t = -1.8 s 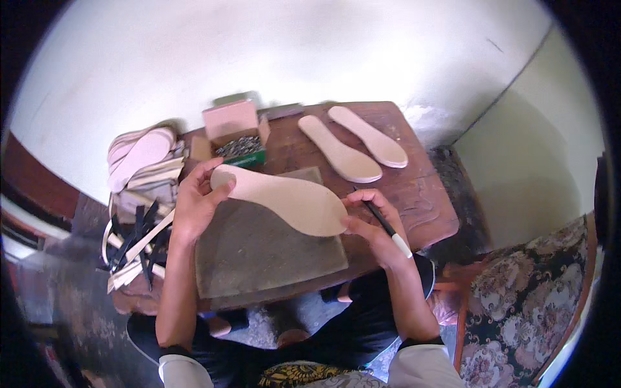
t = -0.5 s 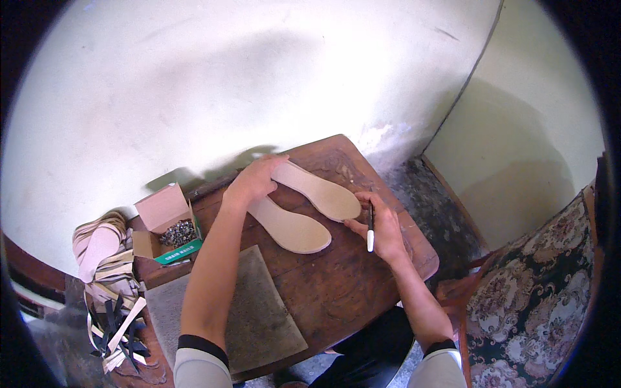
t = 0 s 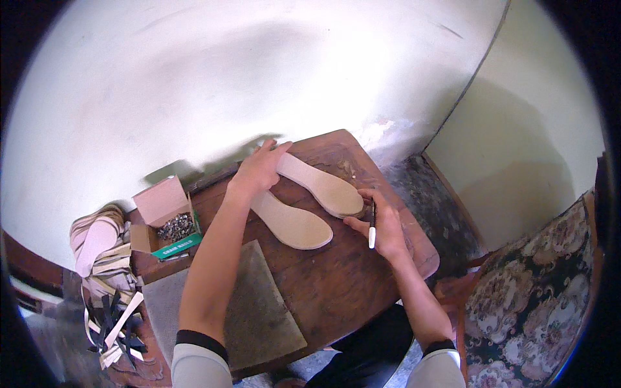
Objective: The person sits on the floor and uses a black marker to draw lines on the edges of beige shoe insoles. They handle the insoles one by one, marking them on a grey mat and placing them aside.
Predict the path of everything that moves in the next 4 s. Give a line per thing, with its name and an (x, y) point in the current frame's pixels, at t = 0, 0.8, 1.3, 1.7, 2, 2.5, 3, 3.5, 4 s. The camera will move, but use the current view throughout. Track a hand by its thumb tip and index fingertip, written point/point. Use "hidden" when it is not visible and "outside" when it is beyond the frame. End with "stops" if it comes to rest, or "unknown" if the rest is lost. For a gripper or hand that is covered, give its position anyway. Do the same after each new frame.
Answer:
black marker with white cap: (373, 223) (187, 255) (129, 206) (119, 205) (127, 192) (263, 266) (262, 293) (260, 318) (258, 331)
beige shoe insole: (319, 183) (306, 188) stops
beige shoe insole: (94, 244) (94, 244) (108, 239) (98, 237) (89, 244) (200, 338) (214, 345) stops
left hand: (270, 175)/(286, 145) (84, 272)/(82, 262) (95, 265)/(89, 260) (88, 266)/(81, 258) (69, 266)/(67, 258) (183, 363)/(183, 347) (216, 358)/(216, 341) (218, 360)/(217, 342) (220, 362)/(218, 343)
right hand: (349, 218)/(363, 192) (174, 260)/(161, 259) (130, 222)/(138, 209) (121, 219)/(124, 209) (117, 217)/(125, 208) (245, 288)/(244, 280) (240, 268)/(227, 279) (229, 321)/(229, 312) (229, 327)/(231, 322)

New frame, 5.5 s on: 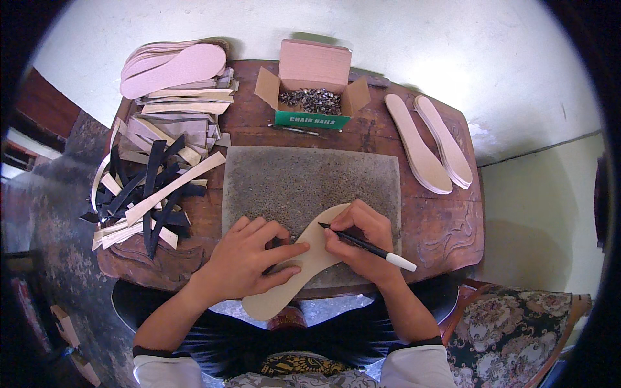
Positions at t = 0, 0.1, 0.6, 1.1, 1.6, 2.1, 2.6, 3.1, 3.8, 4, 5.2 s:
black marker with white cap: (368, 246) (368, 247) (368, 246) (368, 246) (375, 243) (372, 243) (372, 242) (371, 243) (377, 241) (385, 240) (380, 239)
right hand: (327, 234)/(339, 228) (328, 234)/(339, 228) (328, 233)/(338, 228) (329, 234)/(338, 228) (333, 230)/(345, 226) (331, 230)/(343, 226) (332, 228)/(344, 226) (333, 228)/(344, 226) (336, 227)/(347, 222) (344, 223)/(357, 218) (343, 221)/(357, 219)

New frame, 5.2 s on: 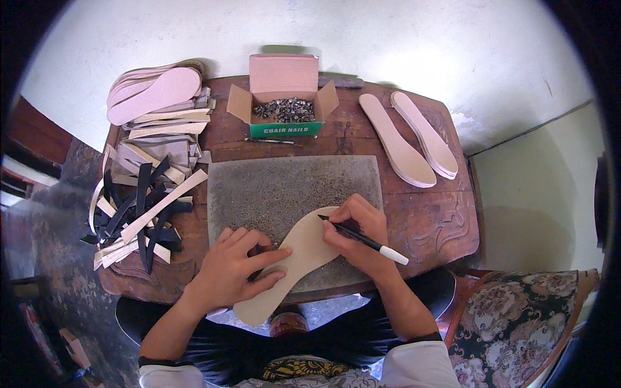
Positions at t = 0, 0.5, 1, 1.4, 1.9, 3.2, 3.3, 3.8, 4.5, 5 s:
black marker with white cap: (364, 239) (364, 238) (364, 237) (364, 238) (366, 237) (371, 234) (371, 234) (371, 234) (371, 234) (378, 229)

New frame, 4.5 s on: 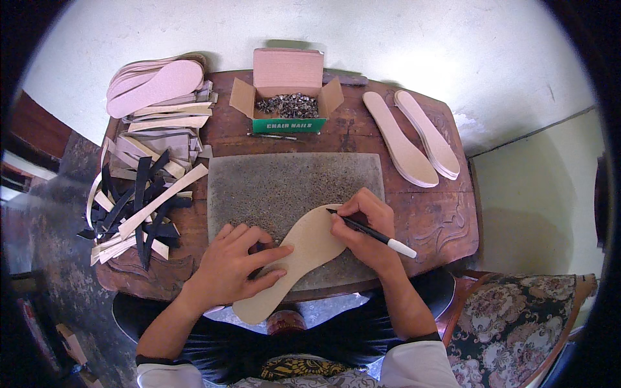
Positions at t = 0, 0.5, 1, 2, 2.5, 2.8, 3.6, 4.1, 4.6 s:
black marker with white cap: (373, 233) (379, 228) (383, 234) (358, 251) (360, 248) (359, 248) (358, 246) (358, 246) (363, 243)
beige shoe insole: (299, 253) (298, 254) (283, 211) stops
left hand: (280, 275)/(290, 252) (280, 285)/(290, 251) (255, 255)/(267, 217) (250, 249)/(267, 222) stops
right hand: (335, 218)/(347, 213) (337, 215)/(348, 213) (337, 223)/(349, 217) (320, 240)/(331, 235) (319, 240)/(330, 233) (319, 240)/(329, 232) (317, 238)/(328, 232) (318, 238)/(328, 231) (320, 233)/(331, 227)

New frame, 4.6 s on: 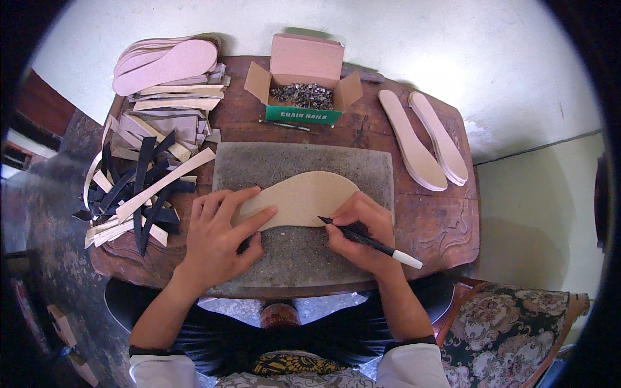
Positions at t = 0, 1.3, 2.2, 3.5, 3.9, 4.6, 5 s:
black marker with white cap: (371, 242) (371, 242) (372, 242) (379, 239) (379, 235) (389, 232) (391, 229)
right hand: (328, 229)/(340, 223) (331, 231)/(344, 226) (332, 231)/(343, 225) (336, 226)/(347, 220) (339, 220)/(349, 213) (348, 219)/(359, 214) (349, 221)/(362, 214)

